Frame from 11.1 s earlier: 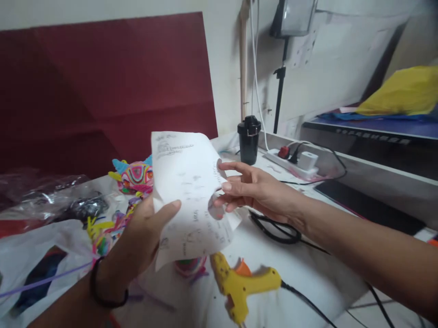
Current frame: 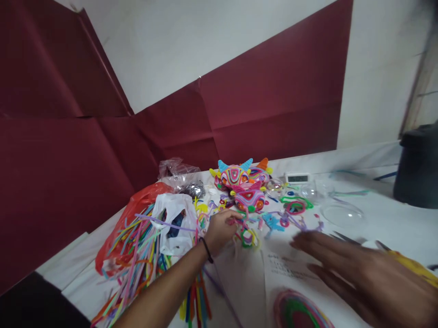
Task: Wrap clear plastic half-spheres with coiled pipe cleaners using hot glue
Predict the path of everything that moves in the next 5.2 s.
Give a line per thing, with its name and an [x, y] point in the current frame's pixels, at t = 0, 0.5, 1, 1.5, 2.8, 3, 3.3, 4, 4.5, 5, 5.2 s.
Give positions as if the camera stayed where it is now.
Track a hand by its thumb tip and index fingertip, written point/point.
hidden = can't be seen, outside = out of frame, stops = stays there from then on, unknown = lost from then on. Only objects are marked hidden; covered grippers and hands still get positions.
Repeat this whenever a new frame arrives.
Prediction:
short pink pipe cleaner: hidden hidden [261, 241] [263, 227] [327, 288] [330, 292] [325, 299] [318, 283] [321, 279] stops
left hand: [239, 228]/[244, 220] [253, 247]/[260, 240] [245, 237]/[244, 238] [245, 224]/[247, 232] [303, 282]/[304, 300] [306, 284]/[301, 298] [314, 298]/[309, 297] [290, 274]/[299, 279] [287, 272]/[295, 276] [282, 269]/[294, 272] [279, 268]/[293, 272]
right hand: [307, 257]/[278, 240] [276, 227]/[256, 224] [280, 243]/[287, 252] [283, 229]/[298, 242] [356, 295]/outside [365, 299]/outside [365, 315]/outside [377, 306]/[347, 302] [384, 307]/[360, 303] [413, 323]/[359, 299] [408, 315]/[360, 296]

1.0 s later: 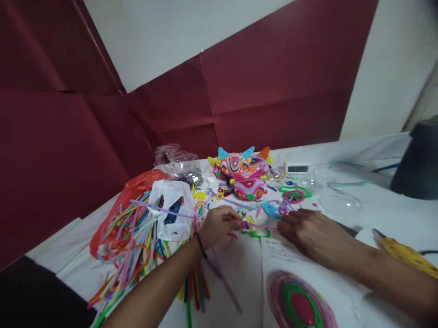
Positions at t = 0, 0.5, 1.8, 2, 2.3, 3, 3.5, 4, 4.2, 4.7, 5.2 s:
short pink pipe cleaner: [260, 227] [263, 214] [329, 272] [331, 275] [326, 282] [319, 267] [322, 263] [320, 263] [322, 261] [314, 260] [316, 260]
left hand: [244, 223]/[243, 224] [245, 211]/[247, 219] [305, 266]/[304, 283] [307, 268]/[300, 280] [317, 281]/[309, 280] [291, 259]/[300, 263] [288, 257]/[295, 260] [284, 254]/[294, 257] [281, 253]/[294, 257] [266, 248]/[285, 253] [270, 248]/[285, 251]
right hand: [280, 229]/[285, 238] [284, 216]/[297, 229] [358, 278]/[382, 309] [367, 282]/[388, 319] [367, 297]/[351, 309] [378, 288]/[347, 284] [386, 289]/[360, 285] [411, 303]/[358, 282] [407, 296]/[360, 279] [396, 300]/[351, 279] [375, 286]/[358, 276]

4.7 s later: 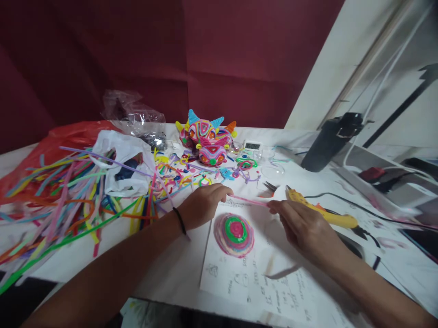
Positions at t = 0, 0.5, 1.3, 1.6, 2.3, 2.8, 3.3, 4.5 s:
plastic half-sphere wrapped in colorful coils: [234, 234] [234, 234] [234, 234] [234, 234] [237, 224] [230, 206] [221, 201] [227, 207]
short pink pipe cleaner: [249, 200] [251, 199] [259, 197] [272, 186] [284, 185] [289, 179] [278, 181] [266, 212]
left hand: [218, 195]/[231, 199] [221, 195]/[231, 196] [228, 194]/[234, 193] [234, 198]/[237, 183] [240, 247]/[254, 205] [235, 204]/[236, 186] [214, 183]/[228, 186] [235, 226]/[237, 197]
right hand: [286, 216]/[267, 209] [279, 210]/[271, 206] [293, 204]/[285, 207] [302, 196]/[297, 201] [303, 194]/[300, 200] [316, 186]/[303, 200] [298, 196]/[293, 197] [282, 214]/[277, 219]

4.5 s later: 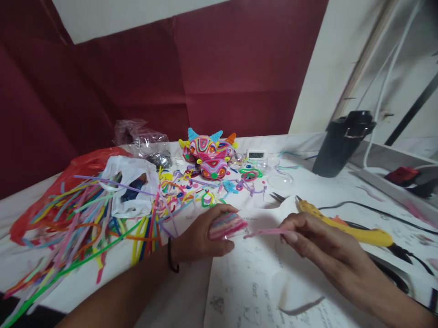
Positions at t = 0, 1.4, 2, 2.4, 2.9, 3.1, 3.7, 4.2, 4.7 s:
plastic half-sphere wrapped in colorful coils: [227, 226] [232, 230] [244, 241] [234, 234] [231, 222] [231, 221] [236, 222] [234, 222] [231, 219]
short pink pipe cleaner: [268, 231] [260, 237] [260, 224] [268, 226] [249, 267] [247, 266] [258, 259] [257, 265] [271, 244]
left hand: [234, 249]/[237, 214] [246, 261]/[237, 216] [230, 228]/[236, 226] [225, 217]/[231, 219] [217, 220]/[222, 212] [224, 226]/[221, 213] [240, 251]/[239, 213] [239, 240]/[233, 214] [235, 237]/[229, 205]
right hand: [285, 234]/[281, 239] [274, 242]/[273, 246] [272, 229]/[274, 236] [275, 228]/[276, 235] [245, 259]/[253, 257] [246, 247]/[251, 246] [265, 229]/[261, 238] [257, 235]/[254, 234] [278, 239]/[282, 253]

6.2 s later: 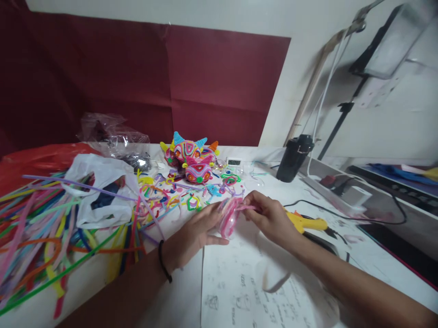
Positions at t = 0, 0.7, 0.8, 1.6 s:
plastic half-sphere wrapped in colorful coils: [230, 217] [223, 218] [222, 218] [216, 216]
short pink pipe cleaner: [245, 208] [235, 218] [234, 219] [241, 220]
left hand: [217, 212]/[229, 203] [230, 248]/[224, 196] [230, 249]/[224, 196] [212, 204]/[218, 204]
right hand: [242, 208]/[245, 210] [226, 221]/[238, 233] [225, 223]/[236, 236] [230, 225]/[230, 228]

